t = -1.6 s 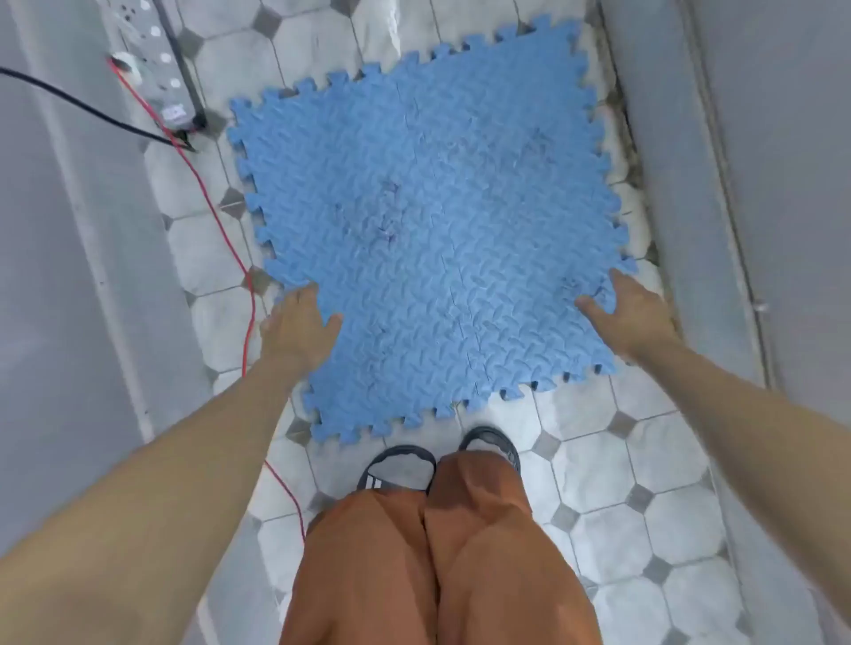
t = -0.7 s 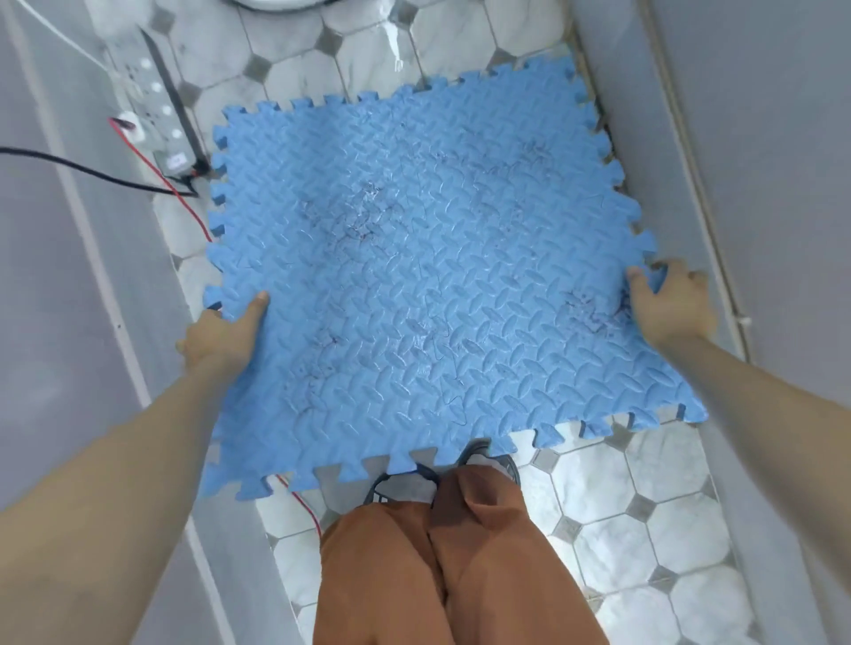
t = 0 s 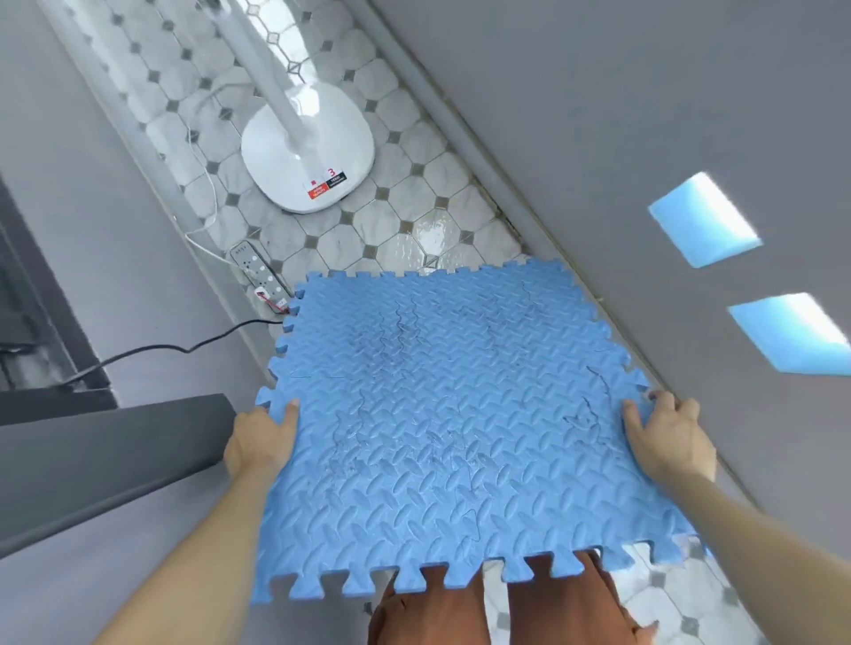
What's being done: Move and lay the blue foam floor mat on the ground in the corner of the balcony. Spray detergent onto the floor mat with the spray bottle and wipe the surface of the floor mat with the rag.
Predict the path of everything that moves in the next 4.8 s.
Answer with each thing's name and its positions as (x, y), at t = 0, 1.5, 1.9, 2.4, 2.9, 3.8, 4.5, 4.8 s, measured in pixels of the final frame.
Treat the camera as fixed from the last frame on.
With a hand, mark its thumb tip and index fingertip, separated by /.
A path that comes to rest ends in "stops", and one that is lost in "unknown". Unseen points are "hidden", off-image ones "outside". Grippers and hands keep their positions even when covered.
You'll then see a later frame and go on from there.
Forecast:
blue foam floor mat: (449, 399) outside outside outside outside outside stops
left hand: (293, 400)/(267, 417) outside outside outside outside outside unknown
right hand: (631, 402)/(656, 405) outside outside outside outside outside unknown

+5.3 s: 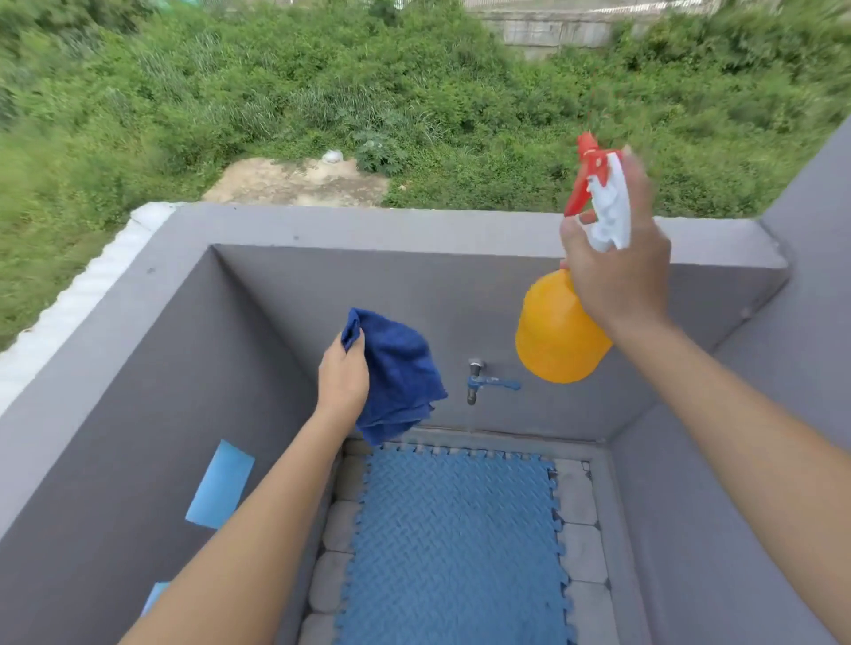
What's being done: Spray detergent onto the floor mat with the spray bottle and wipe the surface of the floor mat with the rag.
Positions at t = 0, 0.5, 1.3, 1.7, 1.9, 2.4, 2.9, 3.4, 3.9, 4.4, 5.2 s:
dark blue rag: (394, 375) (354, 522) (374, 551) (370, 557) (370, 556) (369, 553) (369, 551) (365, 547) stops
orange spray bottle: (566, 319) outside (479, 618) (471, 630) (475, 637) outside outside outside outside outside outside
left hand: (358, 327)/(374, 343) (344, 512)/(344, 517) (384, 585)/(390, 552) (382, 591)/(382, 553) (383, 589)/(383, 552) (385, 586)/(380, 553) (378, 581)/(384, 550) (372, 575)/(380, 548) (376, 573)/(384, 546) (377, 567)/(385, 543) (386, 567)/(387, 541)
right hand: (574, 221)/(614, 157) (474, 539)/(482, 558) (443, 545)/(452, 553) (431, 558)/(437, 568) (440, 558)/(446, 571) (516, 571)/(521, 582) (492, 585)/(499, 597) (462, 624)/(476, 632) outside outside outside

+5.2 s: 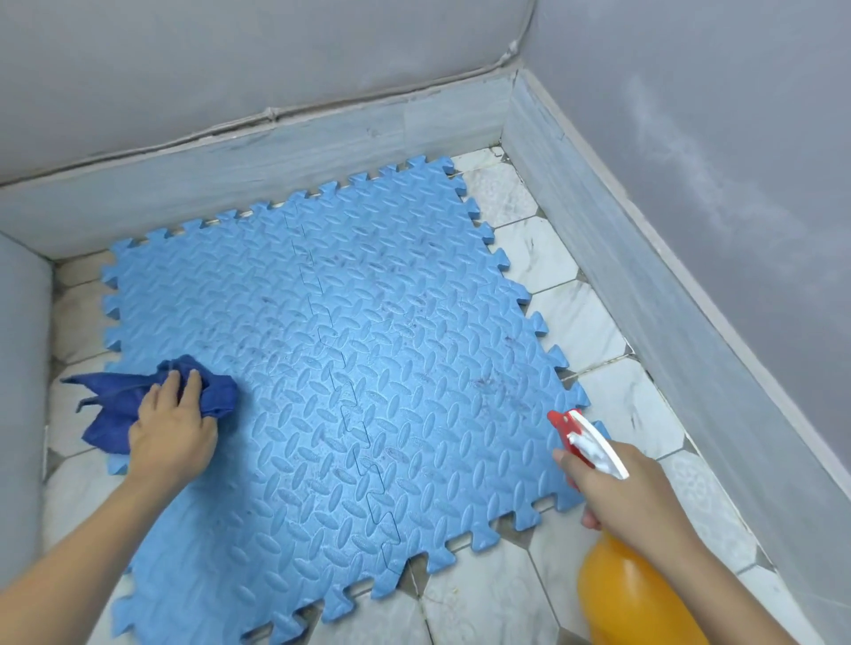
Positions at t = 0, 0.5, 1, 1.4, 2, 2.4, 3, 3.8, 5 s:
dark blue rag: (153, 406) (198, 391) (307, 369) (501, 373) (462, 348) (221, 276) (195, 341) (169, 256) (214, 352)
orange spray bottle: (633, 588) (563, 518) (595, 527) (706, 498) (704, 476) stops
left hand: (200, 420)/(188, 379) (260, 386)/(245, 344) (304, 320)/(320, 308) (513, 349)/(536, 335) (435, 311)/(461, 302) (201, 266)/(233, 262) (240, 351)/(216, 310) (215, 263)/(198, 231) (264, 387)/(259, 330)
right hand: (560, 451)/(580, 482) (488, 360)/(508, 387) (596, 384)/(601, 411) (821, 447)/(834, 440) (665, 512)/(682, 528) (418, 359)/(443, 287) (367, 323)/(371, 290) stops

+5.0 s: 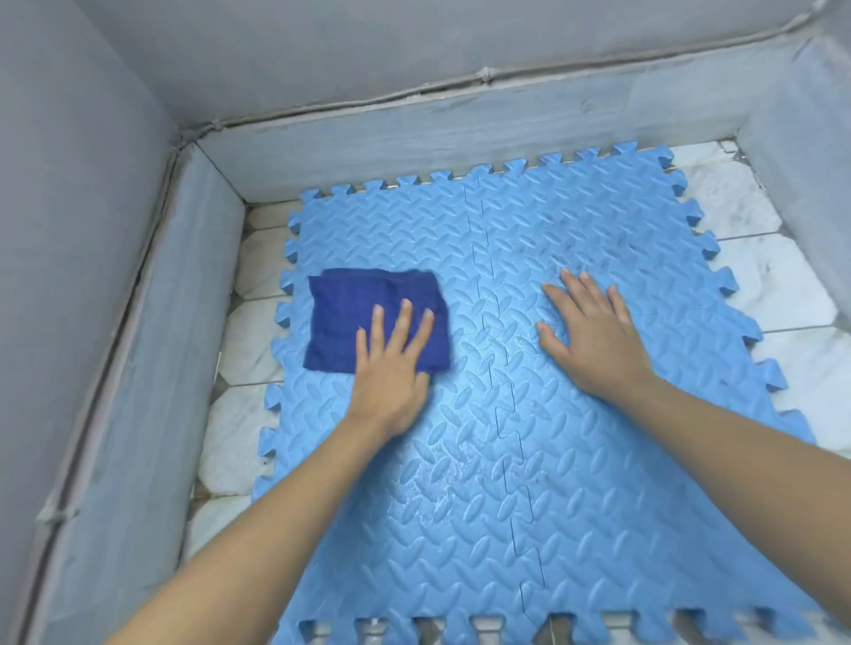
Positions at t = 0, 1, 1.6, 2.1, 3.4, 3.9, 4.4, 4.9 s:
dark blue rag: (378, 319) (283, 490) (316, 514) (626, 325) (782, 138) (847, 260) outside outside
left hand: (417, 368)/(423, 307) (329, 509)/(329, 435) (312, 581)/(339, 484) (572, 412)/(610, 363) (585, 260)/(602, 214) (571, 333)/(585, 284) (610, 358)/(620, 307) (668, 428)/(695, 377)
right hand: (543, 326)/(549, 286) (562, 430)/(563, 381) (592, 422)/(584, 374) (723, 367)/(743, 337) (718, 369)/(731, 337) (719, 357)/(725, 323) (790, 446)/(780, 401) (777, 431)/(765, 386)

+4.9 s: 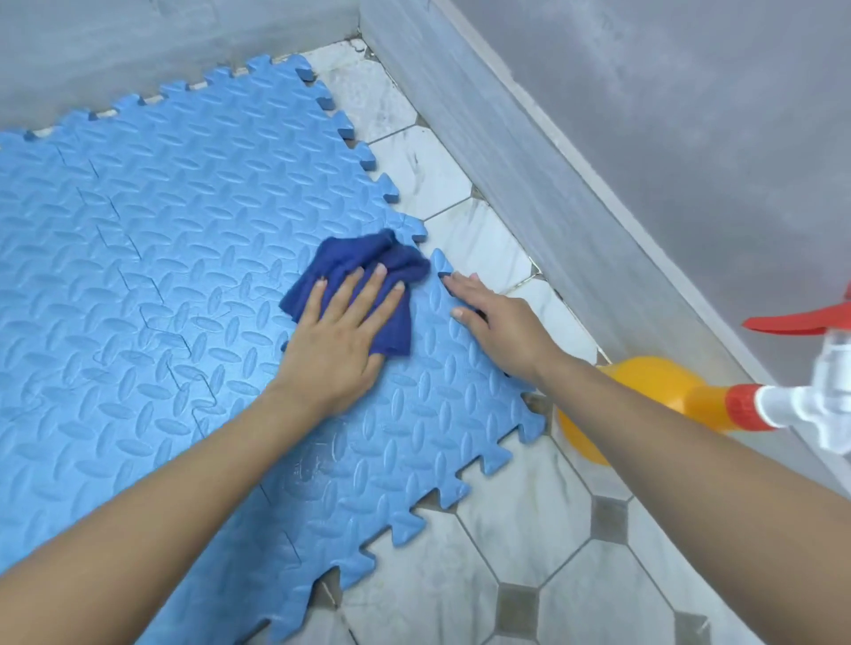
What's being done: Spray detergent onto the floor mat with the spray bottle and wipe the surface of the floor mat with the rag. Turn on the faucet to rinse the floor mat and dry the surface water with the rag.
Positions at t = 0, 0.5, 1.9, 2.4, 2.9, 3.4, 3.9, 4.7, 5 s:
dark blue rag: (356, 293) (409, 421) hidden hidden hidden hidden hidden hidden hidden
left hand: (375, 347)/(389, 290) (405, 514)/(449, 442) (163, 442)/(142, 369) outside unknown
right hand: (459, 311)/(445, 276) (471, 311)/(459, 283) (335, 339)/(321, 297) (266, 252)/(267, 235) unknown

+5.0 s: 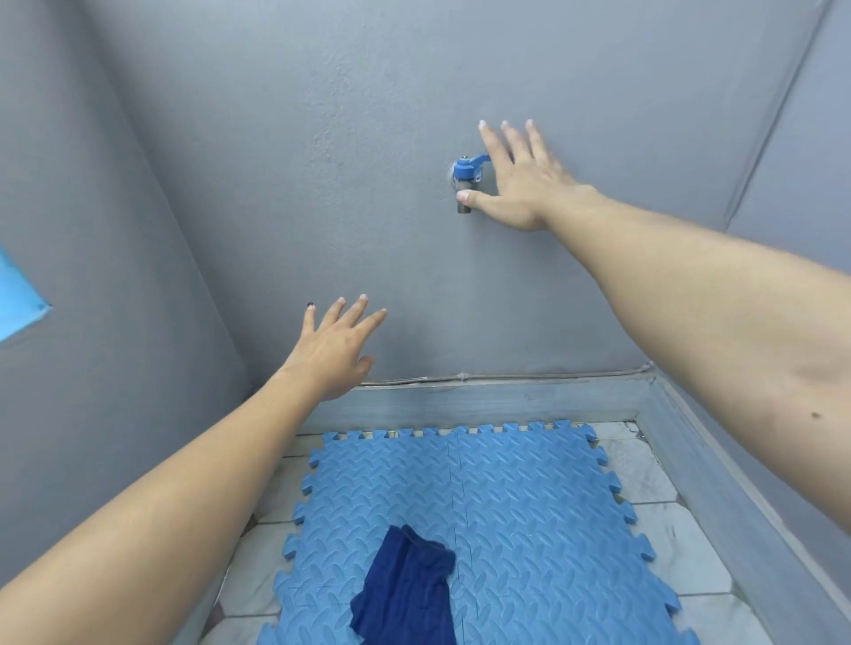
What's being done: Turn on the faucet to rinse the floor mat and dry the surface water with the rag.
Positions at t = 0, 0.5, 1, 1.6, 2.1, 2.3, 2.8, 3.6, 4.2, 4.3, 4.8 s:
dark blue rag: (404, 588) (411, 585) (429, 470) (456, 445) (465, 446) (455, 449) (460, 453) (321, 632) outside outside (360, 632)
left hand: (372, 352)/(383, 303) (471, 627)/(453, 559) (437, 466)/(430, 446) (451, 463)/(446, 443) (457, 461)/(456, 437) (454, 456)/(450, 437) (452, 469)/(453, 445) outside/(316, 624) outside outside outside/(359, 607)
right hand: (462, 193)/(486, 132) (548, 563)/(557, 526) (556, 569)/(564, 538) (559, 569)/(563, 536) (559, 568)/(563, 535) (559, 569)/(562, 536) (560, 568)/(563, 535) (562, 565)/(563, 533) outside/(492, 636) outside/(495, 638) outside

